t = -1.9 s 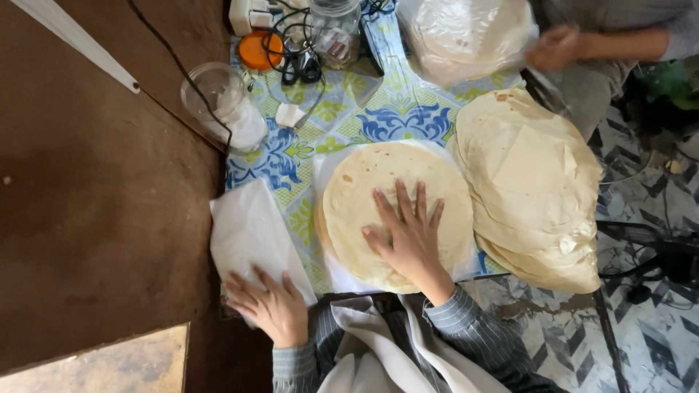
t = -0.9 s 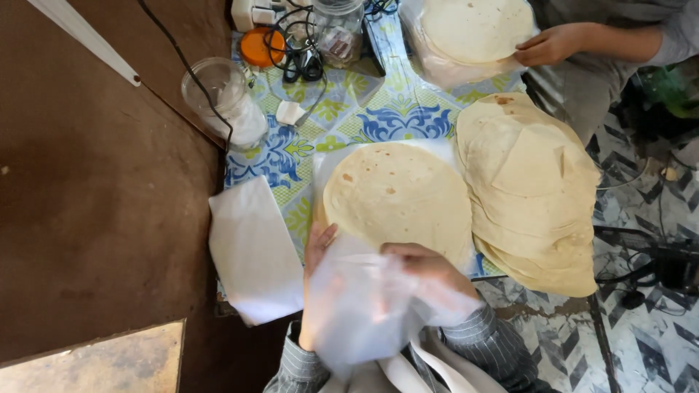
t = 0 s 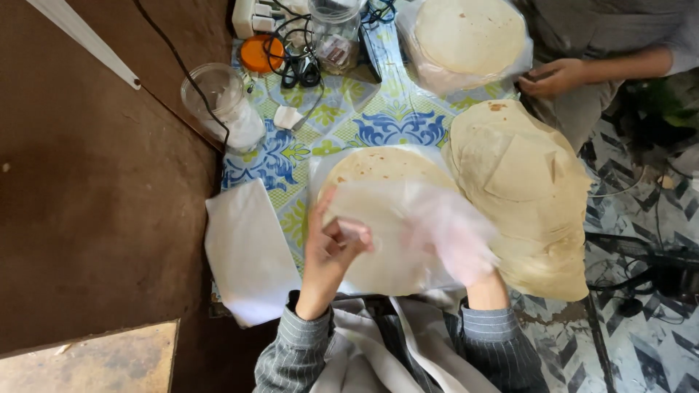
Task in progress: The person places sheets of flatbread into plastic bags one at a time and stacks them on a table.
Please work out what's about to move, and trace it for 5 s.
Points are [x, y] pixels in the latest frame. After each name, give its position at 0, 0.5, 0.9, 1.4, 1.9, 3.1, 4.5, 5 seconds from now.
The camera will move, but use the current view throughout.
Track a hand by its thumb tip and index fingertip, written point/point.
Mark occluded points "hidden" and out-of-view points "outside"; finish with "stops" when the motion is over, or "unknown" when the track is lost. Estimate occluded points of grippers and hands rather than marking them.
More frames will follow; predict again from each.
clear plastic sheet: [402, 235] [388, 219] [388, 200] [389, 206] [390, 214] [395, 211] stops
creased round flatbread: [523, 167] [523, 167] [523, 167] [523, 167] [523, 167] [530, 180] [382, 246] [387, 226]
left hand: [367, 239]/[334, 190] [342, 224]/[316, 170] [329, 203]/[304, 164] [333, 218]/[288, 182] [335, 255]/[306, 224] [395, 234]/[353, 189] [341, 255]/[376, 232] [399, 272]/[370, 219]
right hand: [464, 209]/[436, 202] [437, 211]/[441, 181] [441, 185]/[462, 146] [445, 191]/[467, 159] [454, 231]/[451, 211] [504, 179]/[516, 164] [386, 289]/[373, 235] [411, 251]/[399, 223]

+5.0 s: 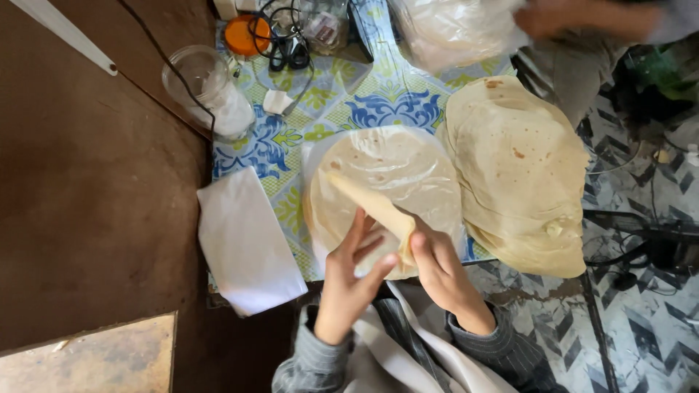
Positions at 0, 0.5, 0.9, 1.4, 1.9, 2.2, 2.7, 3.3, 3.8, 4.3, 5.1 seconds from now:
creased round flatbread: [377, 213] [382, 221] [378, 219] [370, 279] [377, 258] [395, 263] [380, 264] [377, 265] [378, 273] [403, 270] [386, 210]
left hand: [394, 259]/[362, 207] [415, 274]/[364, 208] [282, 248]/[314, 215] [320, 233]/[328, 230] [372, 251]/[382, 236] [366, 249]/[385, 233] [363, 247]/[377, 265] [370, 258]/[368, 244] [302, 260]/[309, 265] [327, 262]/[328, 222] [327, 182]/[317, 182]
right hand: [406, 237]/[393, 210] [421, 247]/[393, 228] [485, 197]/[455, 190] [393, 281]/[392, 268] [379, 264]/[371, 259] [397, 246]/[393, 244] [396, 256]/[394, 252] [397, 246]/[386, 240] [444, 277]/[432, 239] [455, 242]/[449, 217] [436, 175]/[436, 162]

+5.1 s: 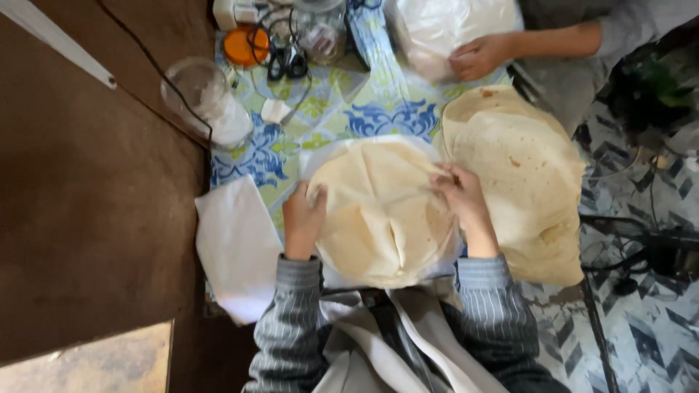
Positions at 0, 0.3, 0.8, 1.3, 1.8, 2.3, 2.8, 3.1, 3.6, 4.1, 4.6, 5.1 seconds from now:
clear plastic sheet: [239, 249] [239, 249] [239, 249] [239, 249] [239, 249] [239, 249] [239, 249] [239, 249] [250, 241] [243, 245] [259, 238] [256, 237]
left hand: [323, 182]/[314, 182] [319, 178]/[302, 172] [328, 244]/[294, 204] [333, 251]/[292, 199] [352, 264]/[315, 209] [354, 255]/[338, 214] [404, 247]/[380, 200] [404, 276]/[381, 212] [274, 265]/[228, 267] [274, 257]/[250, 247] [311, 266]/[271, 247] [287, 270]/[249, 256]
right hand: [433, 176]/[433, 162] [436, 170]/[445, 154] [451, 220]/[454, 194] [443, 237]/[442, 206] [433, 258]/[429, 213] [440, 240]/[444, 208] [400, 214]/[400, 185] [414, 206]/[423, 174] [369, 219]/[375, 181] [365, 219]/[371, 182] [324, 251]/[320, 232] [320, 250]/[315, 228]

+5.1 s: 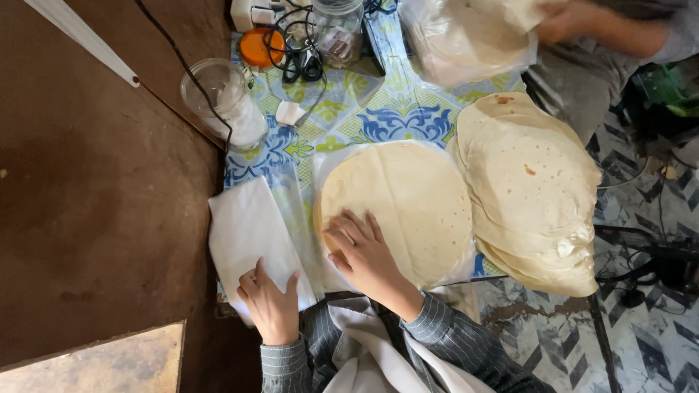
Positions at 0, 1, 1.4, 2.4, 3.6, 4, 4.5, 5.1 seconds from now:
clear plastic sheet: [271, 242] [263, 241] [271, 233] [355, 237] [395, 210] [390, 210] [395, 209] [400, 197]
left hand: [297, 275]/[259, 260] [298, 264]/[288, 259] [286, 262]/[275, 246] [318, 251]/[312, 228] [348, 204]/[342, 213] [319, 227]/[310, 211] [340, 203]/[330, 189] [339, 177]/[338, 188]
right hand: [331, 256]/[327, 234] [305, 254]/[313, 248] [317, 246]/[308, 217] [390, 243]/[373, 245] [469, 195]/[464, 203] [459, 206]/[460, 204] [444, 180]/[445, 177] [472, 173]/[470, 179]

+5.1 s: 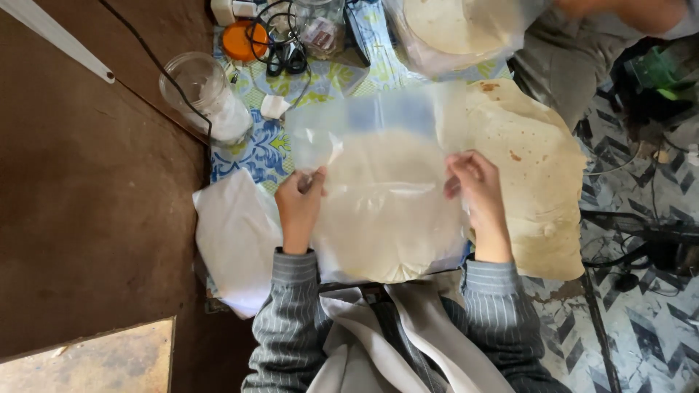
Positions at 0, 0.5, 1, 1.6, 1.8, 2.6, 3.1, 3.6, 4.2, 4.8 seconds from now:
clear plastic sheet: [382, 186] [379, 201] [380, 201] [384, 205] [384, 205] [384, 205] [384, 205] [384, 205] hidden hidden
brown-spotted round flatbread: [517, 166] [517, 166] [517, 166] [517, 166] [521, 166] [520, 164] [515, 159] [654, 211] [400, 221] [380, 204]
left hand: [322, 168]/[322, 179] [326, 220]/[305, 207] [326, 245]/[310, 233] [387, 213]/[348, 175] [388, 212]/[350, 174] [419, 236]/[407, 199] [416, 238]/[403, 200] [416, 236]/[400, 197] [337, 206]/[329, 196] [320, 203]/[308, 202]
right hand: [453, 159]/[452, 165] [444, 211]/[455, 188] [444, 228]/[451, 220] [461, 175]/[477, 151] [467, 171]/[469, 159] [478, 164]/[480, 162] [526, 158]/[530, 154] outside [466, 189]/[468, 190] [438, 166]/[440, 150]

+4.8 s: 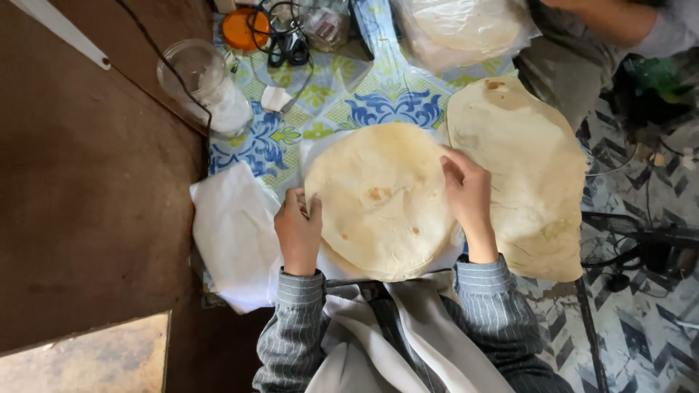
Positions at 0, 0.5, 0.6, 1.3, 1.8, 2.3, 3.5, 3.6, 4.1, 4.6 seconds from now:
clear plastic sheet: [236, 237] [241, 229] [241, 228] [353, 214] [413, 220] [387, 177] [378, 198] stops
pale round flatbread: [520, 166] [520, 166] [520, 166] [520, 166] [520, 166] [520, 166] [520, 166] [520, 166] [520, 156] [536, 122]
left hand: [318, 196]/[307, 195] [266, 241]/[239, 236] [271, 250]/[234, 245] [362, 273]/[339, 221] [367, 223]/[366, 193] [344, 176]/[327, 177] [372, 209]/[362, 180] [389, 208]/[379, 175] [407, 219]/[381, 172] [395, 215]/[376, 173]
right hand: [440, 163]/[442, 148] [442, 193]/[460, 151] [444, 192]/[460, 153] [397, 244]/[366, 207] [487, 212]/[444, 188] [461, 161]/[452, 159] [406, 192]/[416, 160] [403, 191]/[415, 160] [454, 139]/[460, 122] [548, 139]/[555, 128]

